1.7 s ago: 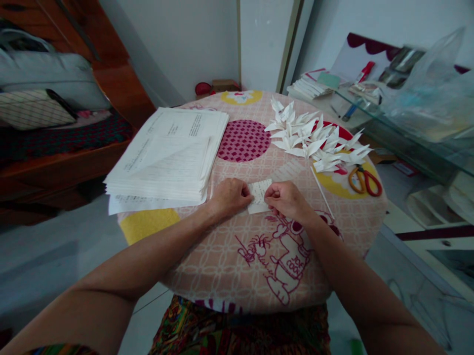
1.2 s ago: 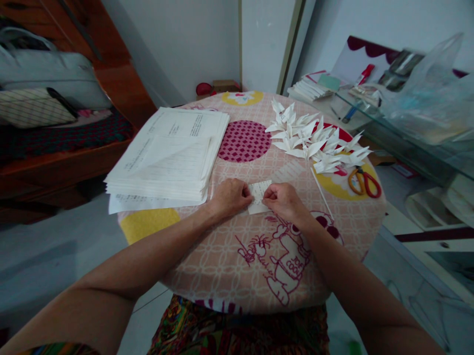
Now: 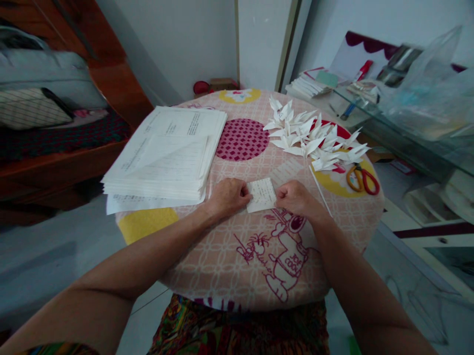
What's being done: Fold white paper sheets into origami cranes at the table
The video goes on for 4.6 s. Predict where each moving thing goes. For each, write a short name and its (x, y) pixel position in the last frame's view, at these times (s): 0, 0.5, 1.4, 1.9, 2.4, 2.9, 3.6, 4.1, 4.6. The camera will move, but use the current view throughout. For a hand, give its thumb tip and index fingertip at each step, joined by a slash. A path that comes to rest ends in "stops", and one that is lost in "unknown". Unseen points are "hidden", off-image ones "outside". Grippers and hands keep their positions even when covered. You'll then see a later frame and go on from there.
small folded white paper: (261, 194) (260, 195) (257, 194) (259, 194) (257, 184) (254, 184) (256, 190) (258, 188) (259, 185)
left hand: (248, 195)/(245, 197) (248, 195)/(245, 197) (239, 192)/(246, 187) (251, 194)/(251, 179) (251, 182)/(253, 167) (253, 176)/(253, 158) (253, 180)/(257, 183) (249, 188)/(256, 190) (256, 198)/(258, 195)
right hand: (282, 203)/(283, 205) (261, 201)/(265, 202) (261, 201)/(266, 202) (261, 199)/(267, 200) (269, 171)/(267, 172) (264, 187)/(262, 162) (259, 195)/(256, 187) (269, 197)/(259, 187) (267, 195)/(260, 195)

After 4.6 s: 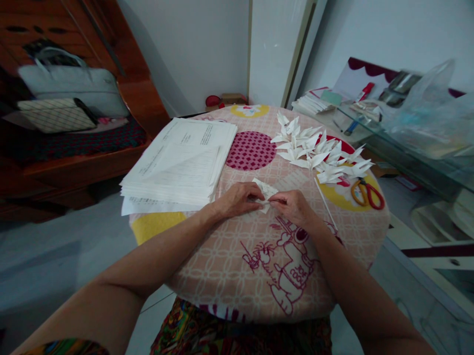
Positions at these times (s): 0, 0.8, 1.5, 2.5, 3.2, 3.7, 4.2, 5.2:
small folded white paper: (266, 194) (264, 195) (264, 195) (264, 196) (263, 196) (255, 195) stops
left hand: (262, 207)/(264, 204) (259, 193)/(257, 197) (259, 193)/(256, 195) (260, 194)/(257, 196) (258, 193)/(257, 196) (243, 193)/(246, 194) (243, 197)/(242, 200) (254, 199)/(259, 178)
right hand: (273, 204)/(266, 204) (271, 199)/(270, 204) (271, 198)/(271, 200) (269, 200)/(268, 200) (266, 191)/(261, 189) (260, 196)/(261, 191) stops

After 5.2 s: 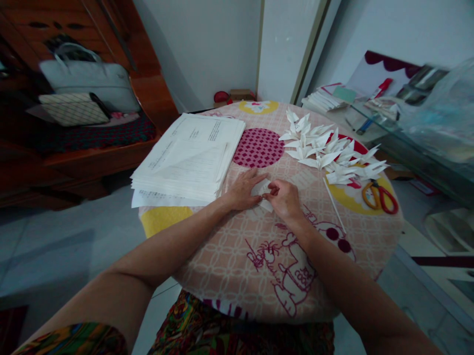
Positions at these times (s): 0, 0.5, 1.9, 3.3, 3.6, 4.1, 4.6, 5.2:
small folded white paper: (263, 193) (260, 194) (268, 194) (270, 190) (271, 187) (268, 192) stops
left hand: (260, 197)/(266, 176) (250, 194)/(264, 185) (255, 198)/(266, 187) (261, 192)/(254, 194) (262, 186)/(258, 190) (258, 188)/(258, 195) (258, 203)/(265, 206) (263, 196)/(262, 200)
right hand: (264, 195)/(266, 190) (265, 195)/(266, 190) (276, 194)/(271, 192) (276, 192)/(277, 196) (278, 189)/(277, 192) (277, 194)/(275, 200) (274, 206)/(273, 209) (276, 206)/(277, 210)

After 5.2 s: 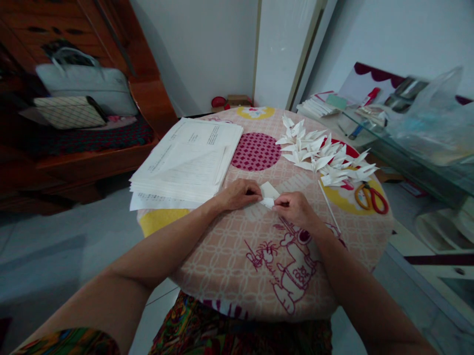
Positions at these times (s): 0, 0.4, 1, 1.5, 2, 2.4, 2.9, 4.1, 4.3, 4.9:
left hand: (261, 198)/(260, 202) (263, 196)/(259, 200) (264, 198)/(259, 199) (265, 198)/(259, 198) (265, 199)/(258, 198) (265, 200)/(259, 199) (265, 200)/(259, 200) (250, 193)/(248, 195) stops
right hand: (274, 208)/(275, 212) (274, 203)/(278, 211) (274, 206)/(275, 210) (275, 206)/(275, 211) (274, 206)/(277, 209) (289, 198)/(284, 198) (284, 202)/(282, 199) (272, 206)/(266, 202) (272, 206)/(265, 203) (268, 205)/(262, 211)

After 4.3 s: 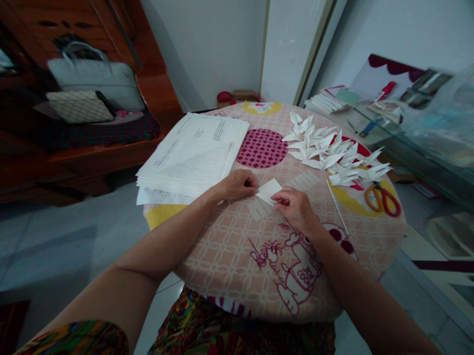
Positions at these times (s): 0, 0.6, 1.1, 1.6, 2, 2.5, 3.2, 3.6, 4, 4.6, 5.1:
small folded white paper: (269, 191) (269, 191) (271, 190) (272, 191) (273, 192) (271, 191) (269, 191) (270, 190) (271, 189) (280, 197) (278, 190)
left hand: (255, 191)/(252, 193) (257, 190)/(253, 193) (255, 189)/(253, 190) (255, 189)/(253, 190) (254, 188)/(252, 191) (256, 189)/(253, 191) (249, 190)/(258, 188) (261, 196)/(256, 192) (263, 191)/(263, 185) (277, 184)/(276, 173) (275, 189)/(277, 176)
right hand: (277, 204)/(270, 201) (273, 203)/(267, 208) (267, 205)/(262, 205) (269, 208)/(265, 210) (279, 212)/(276, 219) (279, 208)/(269, 211) (278, 209)/(270, 214) (277, 208)/(270, 214) (279, 206)/(269, 206) (283, 190)/(284, 189) (282, 194)/(287, 177)

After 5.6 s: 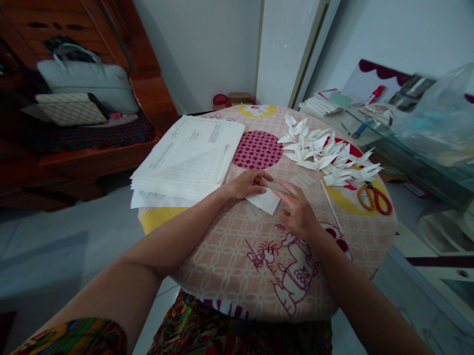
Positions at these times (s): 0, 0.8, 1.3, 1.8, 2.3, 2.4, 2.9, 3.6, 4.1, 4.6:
left hand: (265, 193)/(272, 183) (269, 194)/(278, 188) (260, 200)/(265, 202) (262, 202)/(260, 205) (260, 204)/(259, 207) stops
right hand: (284, 208)/(273, 190) (274, 211)/(262, 207) (271, 208)/(265, 211) (270, 203)/(268, 208) (275, 204)/(273, 208) (276, 204)/(274, 208) (278, 203)/(277, 207) (287, 201)/(281, 202) (281, 204)/(279, 204) (280, 203)/(278, 203)

